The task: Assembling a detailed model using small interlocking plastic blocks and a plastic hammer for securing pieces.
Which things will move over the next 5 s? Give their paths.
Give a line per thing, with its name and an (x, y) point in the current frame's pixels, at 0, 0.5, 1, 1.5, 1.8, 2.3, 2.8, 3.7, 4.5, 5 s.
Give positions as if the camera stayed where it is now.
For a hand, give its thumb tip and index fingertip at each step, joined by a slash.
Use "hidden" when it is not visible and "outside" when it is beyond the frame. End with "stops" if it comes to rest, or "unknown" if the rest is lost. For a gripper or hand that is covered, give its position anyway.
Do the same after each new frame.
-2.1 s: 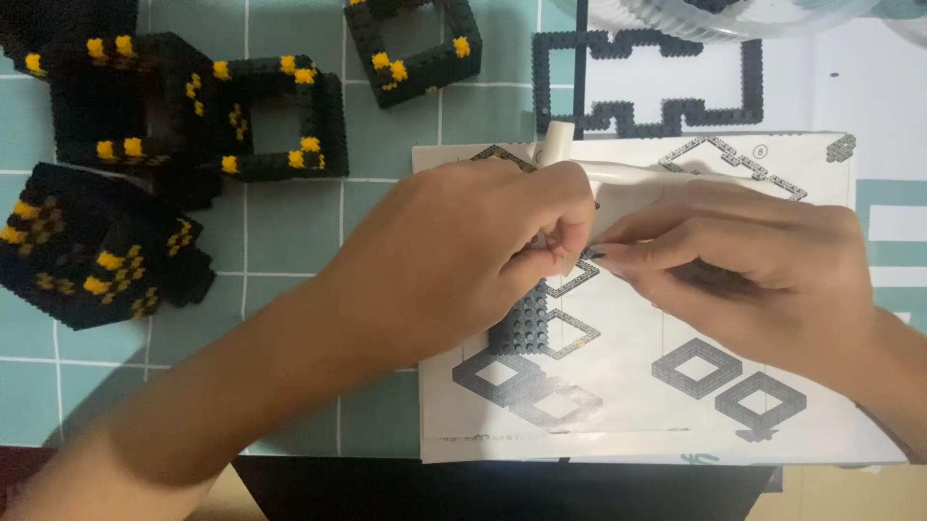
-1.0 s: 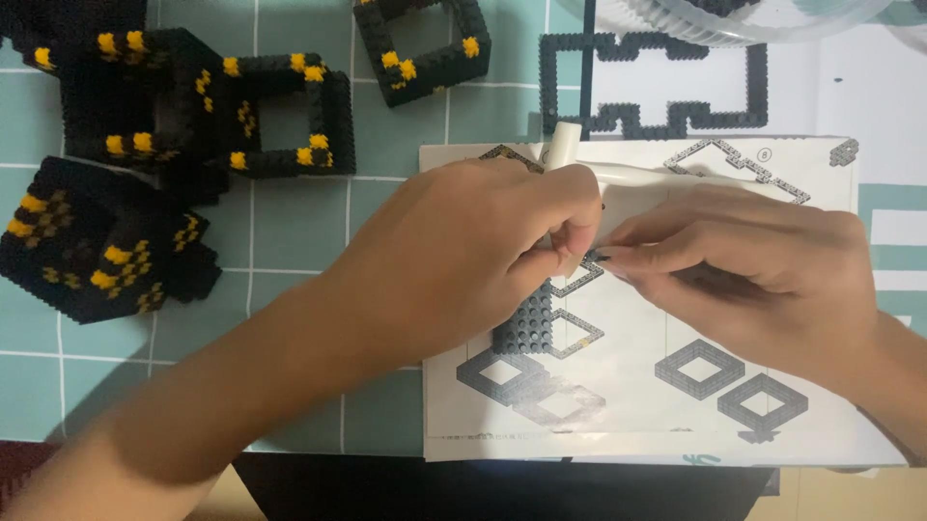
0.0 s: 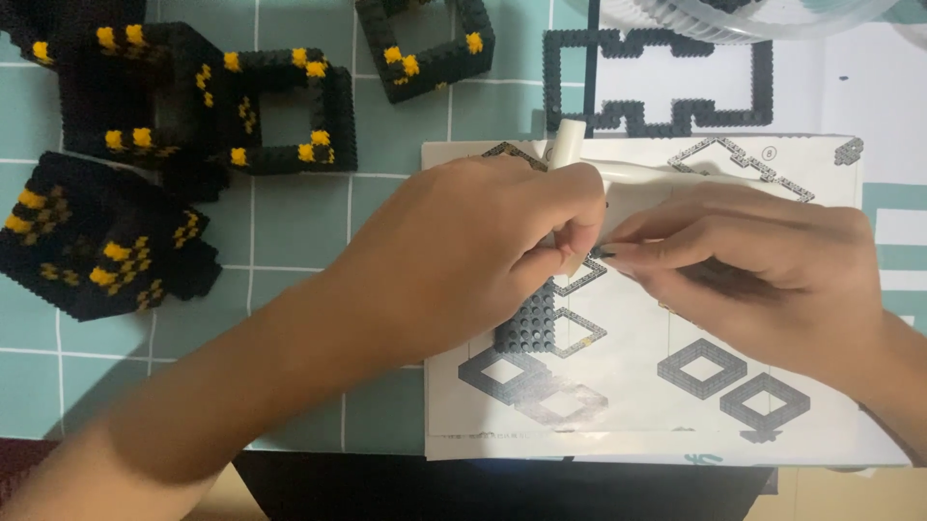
black block plate assembly with a narrow arm: (529, 314) (529, 315) (528, 315) (528, 316) (528, 316) (528, 316) (528, 317) (526, 317) (567, 263) (556, 263)
left hand: (549, 242)/(561, 257) (554, 251)/(566, 254) (551, 242)/(560, 254) (551, 241)/(562, 256) (551, 241)/(562, 256) (553, 242)/(560, 254) (549, 241)/(559, 256) (557, 247)/(563, 256) (562, 268)/(598, 248) (572, 261)/(600, 250)
right hand: (627, 268)/(626, 271) (623, 269)/(630, 275) (625, 267)/(630, 275) (622, 269)/(632, 278) (622, 269)/(635, 281) (622, 271)/(632, 279) (623, 270)/(614, 270) (622, 272)/(621, 276) (621, 267)/(641, 251) (620, 266)/(640, 251)

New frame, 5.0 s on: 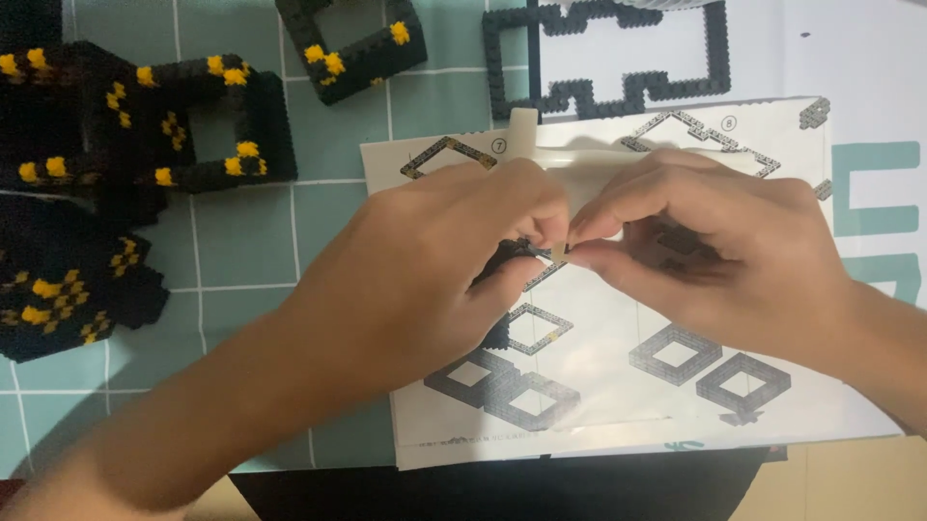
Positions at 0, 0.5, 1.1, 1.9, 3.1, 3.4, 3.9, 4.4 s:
black block plate assembly with a narrow arm: (503, 260) (497, 260) (495, 262) (484, 303) (485, 256) stops
left hand: (522, 256)/(544, 244) (524, 256)/(542, 247) (530, 252)/(542, 244) (534, 258)/(535, 220) (536, 260)/(537, 230) (537, 261)/(539, 223) (530, 261)/(541, 226) (531, 258)/(542, 230)

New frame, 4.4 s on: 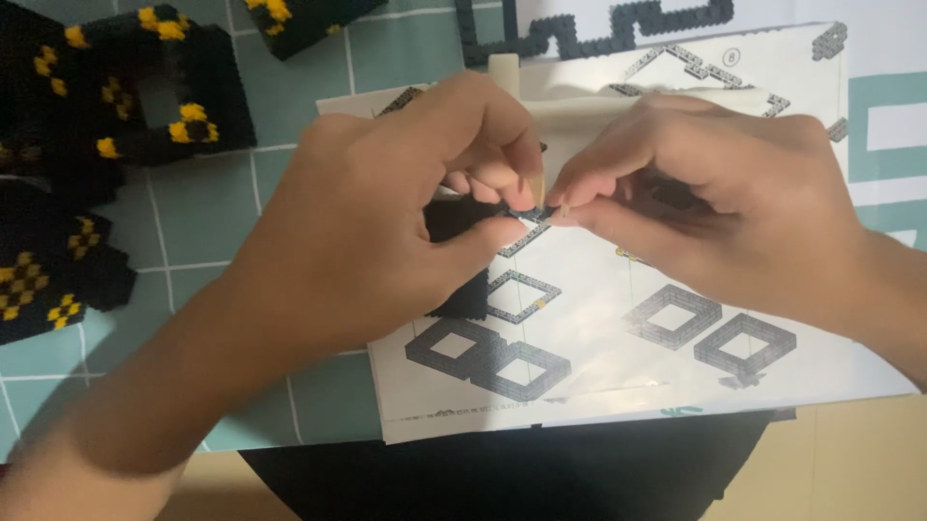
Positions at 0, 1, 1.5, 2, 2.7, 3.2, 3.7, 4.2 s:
white plastic hammer: (572, 107) (572, 107) (572, 107) (572, 107) (630, 200) (701, 196) (847, 195) (626, 234)
black block plate assembly with a narrow arm: (455, 223) (458, 223) (464, 224) (455, 277) (433, 281) (428, 285) stops
left hand: (507, 219)/(513, 185) (508, 224)/(511, 188) (517, 216)/(519, 199) (482, 246)/(476, 189) (463, 262)/(467, 224) (455, 265)/(463, 230) (454, 266)/(448, 234) (455, 259)/(456, 231)
right hand: (564, 206)/(575, 205) (563, 214)/(574, 207) (565, 214)/(579, 203) (593, 219)/(598, 175) (721, 267)/(673, 222) (813, 353)/(789, 230) (896, 297)/(807, 308) (740, 311)/(689, 287)

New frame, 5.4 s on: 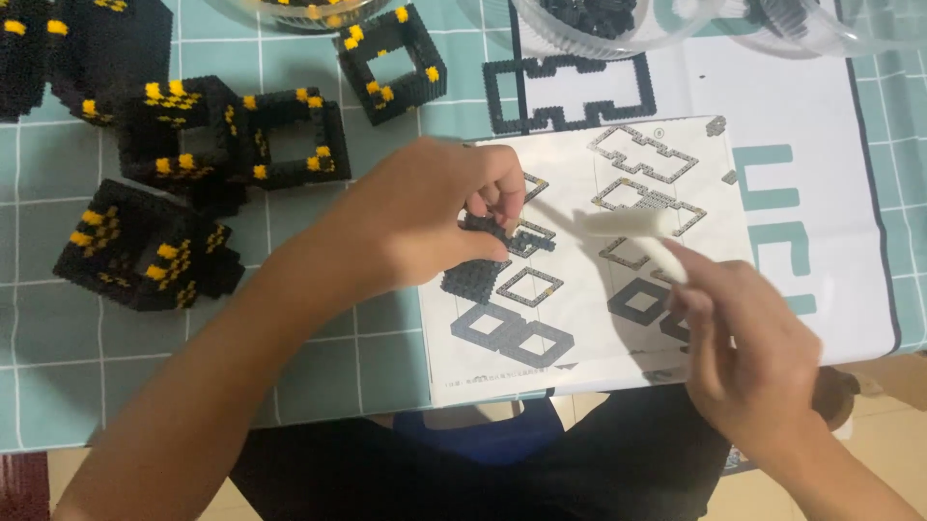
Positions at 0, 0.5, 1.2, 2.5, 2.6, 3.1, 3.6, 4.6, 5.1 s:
white plastic hammer: (647, 243) (649, 217) (620, 195) (660, 150) stops
black block plate assembly with a narrow arm: (477, 271) (478, 270) (480, 206) outside outside (421, 88) (484, 242) (492, 205) (497, 202)
left hand: (501, 259)/(499, 230) (501, 259)/(501, 232) (520, 218)/(539, 105) outside outside (445, 59)/outside (512, 207)/(506, 172) (512, 215)/(525, 185) (508, 199)/(524, 191)
right hand: (696, 291)/(668, 254) (693, 267)/(666, 243) (669, 237)/(660, 202) outside outside (610, 83)/(583, 94) (603, 154)/(585, 146) (548, 211)/(544, 192) (550, 210)/(549, 192)

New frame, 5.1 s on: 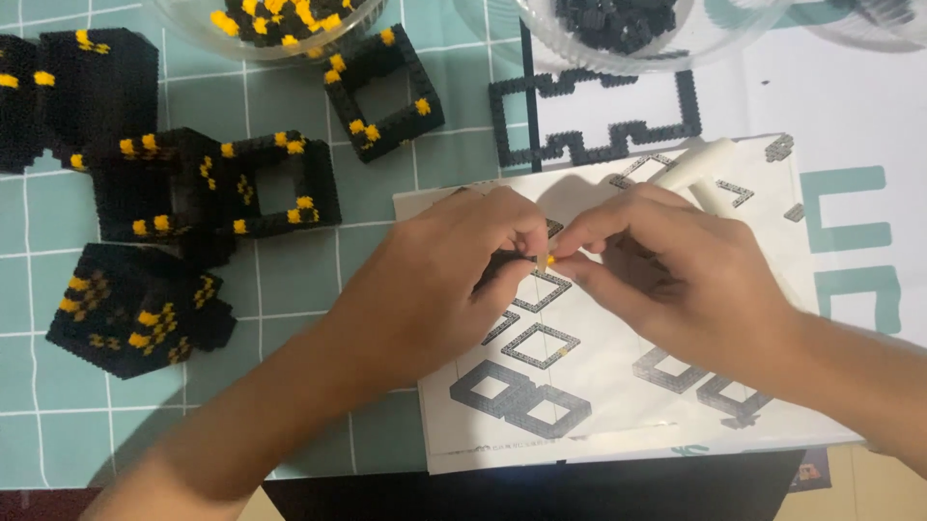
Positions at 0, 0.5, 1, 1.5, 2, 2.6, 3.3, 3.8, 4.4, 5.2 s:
white plastic hammer: (705, 188) (705, 188) (705, 188) (705, 188) (705, 188) (705, 188) (705, 188) (705, 188) (739, 218) (859, 202)
black block plate assembly with a narrow arm: (497, 266) (494, 267) (496, 265) (495, 266) (494, 265) (493, 266) (494, 266) (496, 266) (469, 280) (512, 300)
tiny yellow block: (550, 260) (550, 260) (551, 261) (552, 260) (551, 261) (550, 261) (551, 260) (552, 261) (553, 263) (601, 268)
left hand: (512, 260)/(527, 257) (511, 257)/(529, 257) (517, 256)/(533, 260) (516, 252)/(531, 261) (517, 254)/(531, 266) (522, 256)/(532, 265) (510, 251)/(531, 264) (518, 256)/(534, 260) (487, 343)/(507, 236) (505, 358)/(541, 261)
right hand: (564, 269)/(562, 251) (571, 260)/(567, 253) (569, 265)/(568, 253) (570, 264)/(569, 251) (569, 265)/(567, 253) (570, 268)/(568, 250) (568, 267)/(566, 249) (568, 264)/(567, 251) (694, 258)/(708, 206) (921, 314)/(888, 295)

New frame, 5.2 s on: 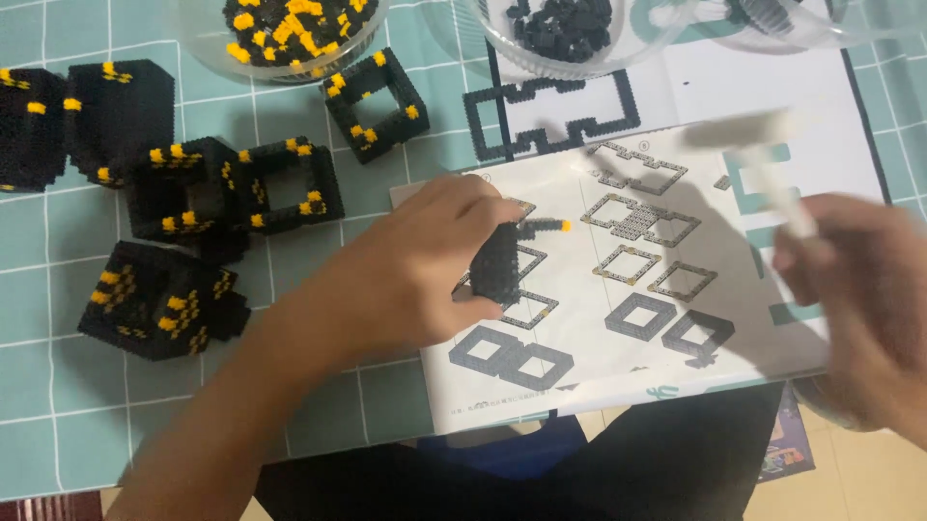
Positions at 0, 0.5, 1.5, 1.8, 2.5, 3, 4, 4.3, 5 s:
white plastic hammer: (760, 166) (640, 230) (732, 176) (762, 161) (620, 214) (575, 258) (620, 234) (641, 220) (581, 251)
black block plate assembly with a narrow arm: (497, 260) (499, 257) (500, 258) (500, 258) (500, 258) (503, 258) (499, 263) (500, 261) (505, 195)
tiny yellow block: (566, 226) (566, 218) (567, 218) (565, 217) (565, 219) (568, 219) (564, 223) (565, 221) (596, 129)
left hand: (495, 313)/(517, 225) (501, 320)/(507, 223) (502, 325)/(505, 226) (501, 322)/(503, 226) (502, 323)/(503, 229) (501, 322)/(505, 232) (499, 327)/(500, 230) (498, 324)/(506, 222) (522, 267)/(509, 137)
right hand: (812, 242)/(789, 232) (713, 315)/(698, 242) (743, 285)/(742, 232) (776, 295)/(767, 236) (689, 281)/(683, 249) (644, 335)/(630, 285) (680, 305)/(670, 260) (716, 291)/(693, 267) (635, 327)/(632, 276)

